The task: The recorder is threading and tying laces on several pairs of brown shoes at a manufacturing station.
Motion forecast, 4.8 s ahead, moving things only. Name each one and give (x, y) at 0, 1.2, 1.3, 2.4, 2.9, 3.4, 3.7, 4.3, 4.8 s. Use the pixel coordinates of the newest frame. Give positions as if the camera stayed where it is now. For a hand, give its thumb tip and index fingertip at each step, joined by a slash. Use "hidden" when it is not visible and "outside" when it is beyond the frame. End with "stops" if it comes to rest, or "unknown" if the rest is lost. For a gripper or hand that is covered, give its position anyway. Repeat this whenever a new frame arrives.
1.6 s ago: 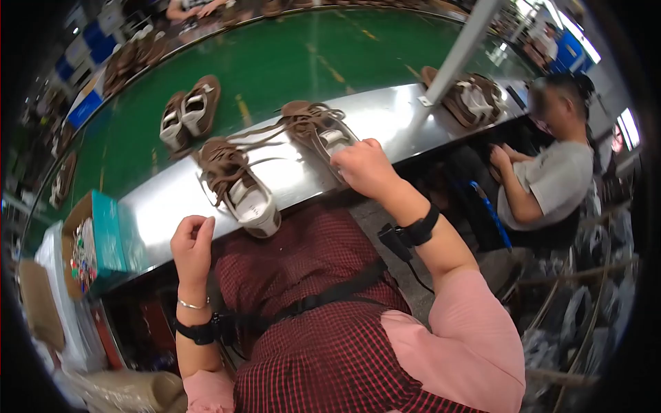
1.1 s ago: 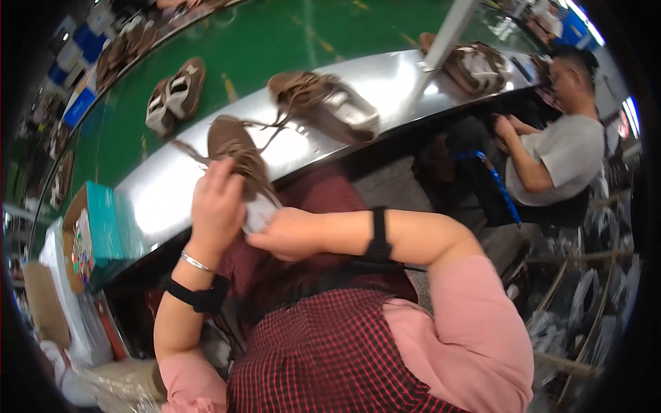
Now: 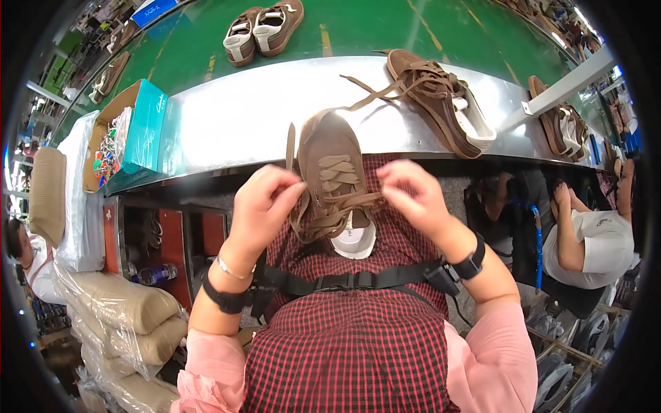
flat brown shoelace: (335, 198) (334, 197) (334, 198) (324, 207) (325, 198) (329, 182) (332, 192) (330, 197) (327, 192)
left hand: (299, 189)/(294, 187) (312, 154)/(305, 163) (308, 155)/(302, 163) (332, 117)/(321, 102) (330, 125)/(318, 110) (328, 192)/(325, 181) (318, 187)/(315, 184) (320, 191)/(313, 186) (333, 248)/(331, 234)
right hand: (385, 192)/(386, 184) (339, 158)/(338, 151) (344, 157)/(343, 152) (346, 175)/(347, 170) (344, 170)/(343, 167) (347, 185)/(345, 156) (351, 195)/(350, 158) (364, 216)/(360, 209) (358, 211)/(353, 201)

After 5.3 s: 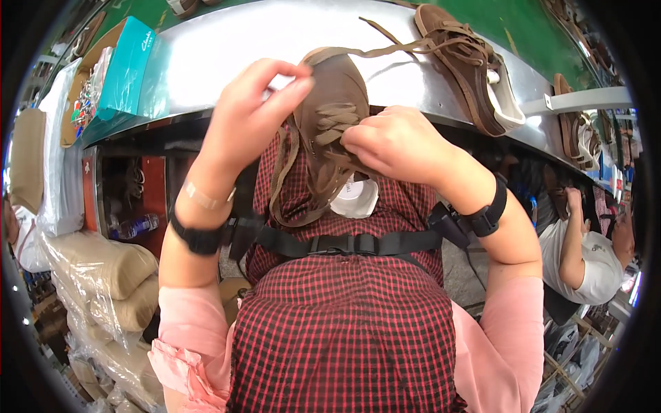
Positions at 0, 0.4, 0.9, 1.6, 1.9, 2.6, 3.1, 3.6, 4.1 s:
brown suede sneaker: (335, 130) (347, 135) (337, 137) (335, 137) (335, 134) (337, 137) (343, 133) (337, 131) (337, 111)
flat brown shoelace: (326, 150) (342, 159) (338, 163) (355, 159) (327, 157) (330, 156) (379, 150) (347, 145) (369, 150)
left hand: (307, 95)/(310, 80) (366, 67)/(366, 55) (352, 65)/(353, 56) (352, 64)/(353, 56) (346, 66)/(346, 58) (355, 64)/(354, 58) (353, 65)/(353, 61) (324, 188)/(328, 183) (366, 145)/(351, 111)
right hand: (357, 151)/(359, 147) (388, 157)/(390, 154) (347, 146)/(364, 148) (470, 167)/(472, 154) (348, 154)/(352, 154) (346, 122)/(351, 141) (555, 188)/(572, 178) (370, 168)/(366, 119) (418, 231)/(410, 212)

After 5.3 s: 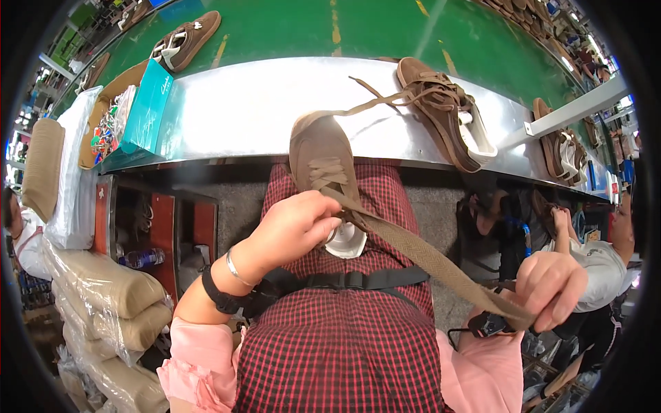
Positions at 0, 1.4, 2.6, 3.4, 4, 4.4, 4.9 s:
brown suede sneaker: (326, 178) (289, 184) (331, 180) (316, 179) (328, 179) (328, 178) (328, 174)
flat brown shoelace: (372, 221) (297, 187) (344, 191) (318, 181) (332, 182) (332, 182) (330, 176)
left hand: (333, 223)/(335, 208) (333, 256)/(344, 251) (318, 247)/(314, 240) (337, 218)/(336, 206) (348, 232)/(342, 207) (339, 226)/(341, 203) (337, 212)/(340, 204)
right hand: (533, 331)/(547, 326) (335, 282)/(310, 232) (550, 137)/(546, 119) (332, 186)/(329, 182) (343, 188)/(341, 184) (339, 188)/(338, 183) (343, 182)/(339, 178)

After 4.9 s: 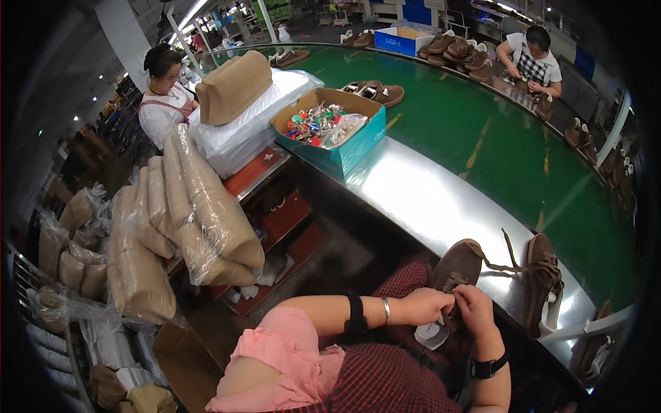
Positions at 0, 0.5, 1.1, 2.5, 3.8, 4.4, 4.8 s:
flat brown shoelace: (452, 287) (453, 287) (449, 284) (439, 292) (442, 285) (413, 299) (437, 298)
left hand: (439, 313)/(445, 310) (439, 315)/(444, 312) (437, 311)/(443, 306) (434, 299)/(437, 296) (432, 310)/(429, 304) (286, 335)/(283, 329) (372, 268)/(380, 266)
right hand: (458, 296)/(457, 292) (459, 299)/(460, 296) (452, 303)/(449, 300) (432, 319)/(440, 300) (442, 305)/(441, 298) (441, 314)/(440, 297) (463, 341)/(471, 323)

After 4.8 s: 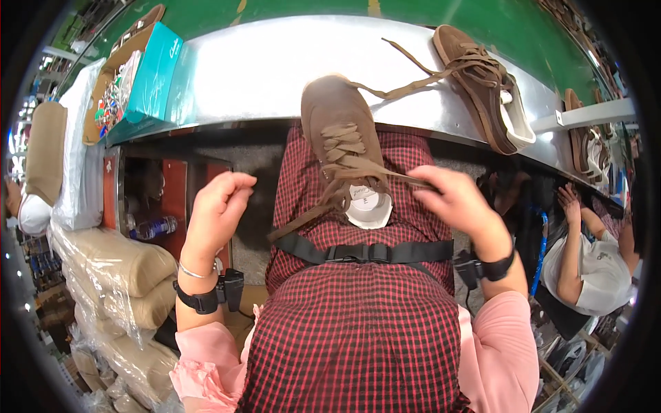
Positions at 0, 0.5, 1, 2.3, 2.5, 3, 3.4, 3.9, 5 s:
brown suede sneaker: (345, 150) (345, 150) (339, 154) (355, 147) (353, 147) (360, 145) (353, 136) (356, 139) (362, 142)
flat brown shoelace: (349, 167) (383, 185) (322, 157) (358, 161) (355, 160) (372, 150) (361, 135) (370, 132) (373, 135)
left hand: (245, 192)/(251, 184) (288, 260)/(315, 219) unknown
right hand: (419, 201)/(413, 173) (440, 196)/(426, 174) (353, 200)/(350, 177) (386, 180)/(384, 173) (391, 179)/(387, 170) (393, 183)/(386, 172) (389, 179)/(382, 167) (391, 173)/(388, 160) (392, 173)/(388, 160)

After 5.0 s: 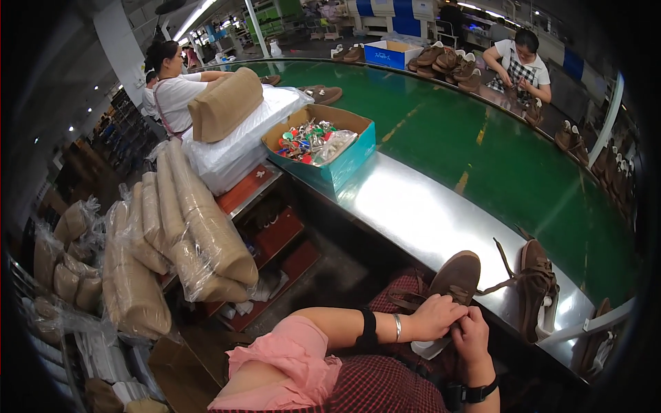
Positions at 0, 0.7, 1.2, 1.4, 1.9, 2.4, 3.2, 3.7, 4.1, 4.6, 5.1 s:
flat brown shoelace: (456, 296) (452, 304) (449, 307) (452, 313) (446, 310) (442, 313) (438, 313) (441, 324) (447, 317) stops
left hand: (448, 325)/(464, 313) (445, 318)/(456, 313) (444, 311)/(452, 306) (444, 315)/(453, 310) (444, 313)/(451, 312) (419, 309)/(431, 297) (397, 316)/(391, 318) (388, 330)/(378, 332) (404, 311)/(405, 304) (448, 298)/(463, 277) (421, 326)/(439, 305)
right hand: (453, 326)/(456, 316) (442, 339)/(451, 332) (453, 337)/(452, 324) (456, 339)/(456, 328) (446, 326)/(449, 327) (473, 375)/(475, 375) (444, 347)/(456, 328) (460, 354)/(458, 341) (470, 342)/(469, 333) (445, 356)/(449, 355) (449, 358)/(451, 348)

